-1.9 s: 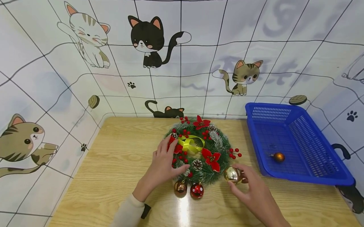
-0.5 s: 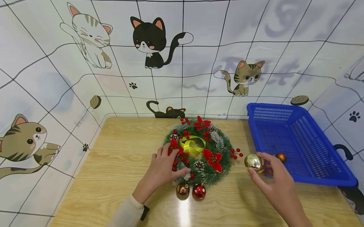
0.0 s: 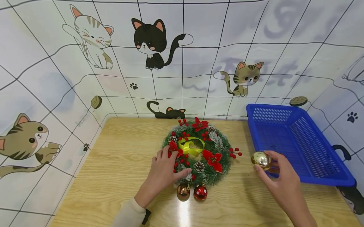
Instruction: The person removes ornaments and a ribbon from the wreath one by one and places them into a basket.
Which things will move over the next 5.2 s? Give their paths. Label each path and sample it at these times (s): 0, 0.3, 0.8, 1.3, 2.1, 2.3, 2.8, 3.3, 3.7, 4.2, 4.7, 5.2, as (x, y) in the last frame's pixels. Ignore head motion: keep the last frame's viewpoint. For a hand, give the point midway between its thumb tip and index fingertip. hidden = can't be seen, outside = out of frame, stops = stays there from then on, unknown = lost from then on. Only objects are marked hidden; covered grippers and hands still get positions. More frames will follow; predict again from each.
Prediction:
large gold ball ornament: (260, 161) (265, 160) (269, 160) (274, 159) (283, 160) (285, 160) (289, 161) (292, 160) (285, 163) (270, 157) stops
left hand: (186, 161) (186, 162) (186, 164) (186, 166) (187, 168) (187, 169) (187, 171) (188, 172) (188, 175) stops
right hand: (263, 159) (267, 159) (271, 158) (276, 158) (286, 158) (287, 158) (292, 159) (295, 160) (295, 159) (292, 160) (280, 163) (255, 169)

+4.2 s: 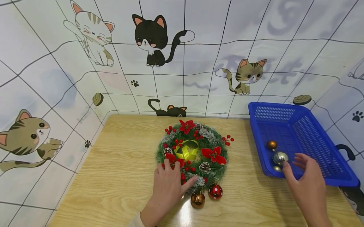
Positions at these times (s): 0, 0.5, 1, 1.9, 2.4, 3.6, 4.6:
red polka-dot ball ornament: (216, 192) (216, 192) (216, 192) (216, 192) (216, 192) (215, 190) (221, 187)
left hand: (189, 174) (188, 175) (186, 174) (183, 172) (182, 172) (176, 167) (178, 166)
right hand: (294, 159) (281, 163) (256, 168) (234, 175) (224, 183) (215, 189) (222, 185)

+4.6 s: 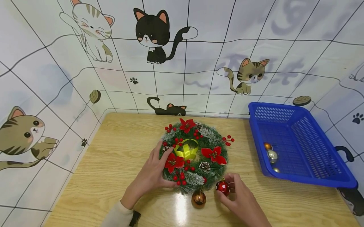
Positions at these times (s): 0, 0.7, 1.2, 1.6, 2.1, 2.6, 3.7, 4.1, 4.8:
red polka-dot ball ornament: (222, 188) (232, 182) (239, 178) (247, 174) (256, 171) (268, 168) (286, 164) (289, 164) (294, 164)
left hand: (178, 167) (179, 168) (180, 168) (180, 170) (181, 171) (182, 172) (186, 178) (185, 173) (183, 174)
right hand: (222, 186) (232, 180) (241, 176) (248, 172) (260, 169) (272, 166) (290, 162) (295, 161) (300, 161)

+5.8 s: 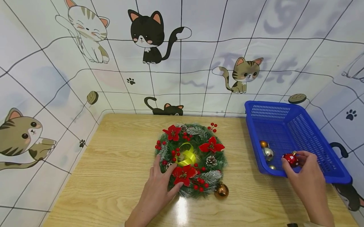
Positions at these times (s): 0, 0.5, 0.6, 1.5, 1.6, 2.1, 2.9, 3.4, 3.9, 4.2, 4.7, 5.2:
red polka-dot ball ornament: (290, 160) (288, 155) (288, 154) (285, 143) stops
bronze ball ornament: (221, 192) (221, 192) (221, 192) (221, 192) (221, 192) (221, 192) (220, 192) (221, 190) (224, 191) (229, 192) (232, 189) (238, 183)
right hand: (295, 157) (293, 156) (291, 156) (264, 168) (257, 171) (236, 178) (225, 182) (224, 184) (225, 187) (227, 186) (232, 181) (238, 176)

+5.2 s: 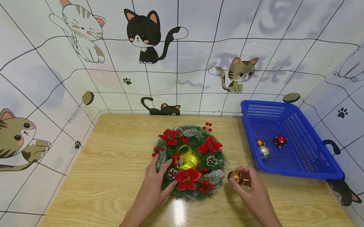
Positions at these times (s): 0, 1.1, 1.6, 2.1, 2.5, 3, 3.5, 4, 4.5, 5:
bronze ball ornament: (235, 178) (249, 168) (257, 164) (263, 162) (266, 160) (270, 158) (274, 158) (278, 157) (281, 157) (287, 158)
right hand: (235, 175) (250, 164) (259, 160) (265, 158) (269, 157) (274, 154) (278, 154) (281, 154) (284, 153) (291, 154)

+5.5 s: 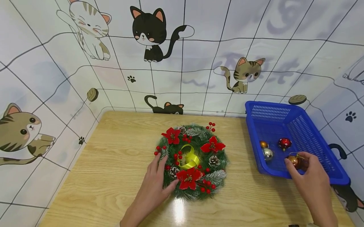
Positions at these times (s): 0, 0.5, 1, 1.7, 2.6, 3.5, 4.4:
bronze ball ornament: (293, 162) (293, 162) (274, 163) (274, 163) (274, 163) (274, 163) hidden
right hand: (297, 157) (295, 158) (295, 158) (293, 157) (284, 155) (272, 153) (255, 153)

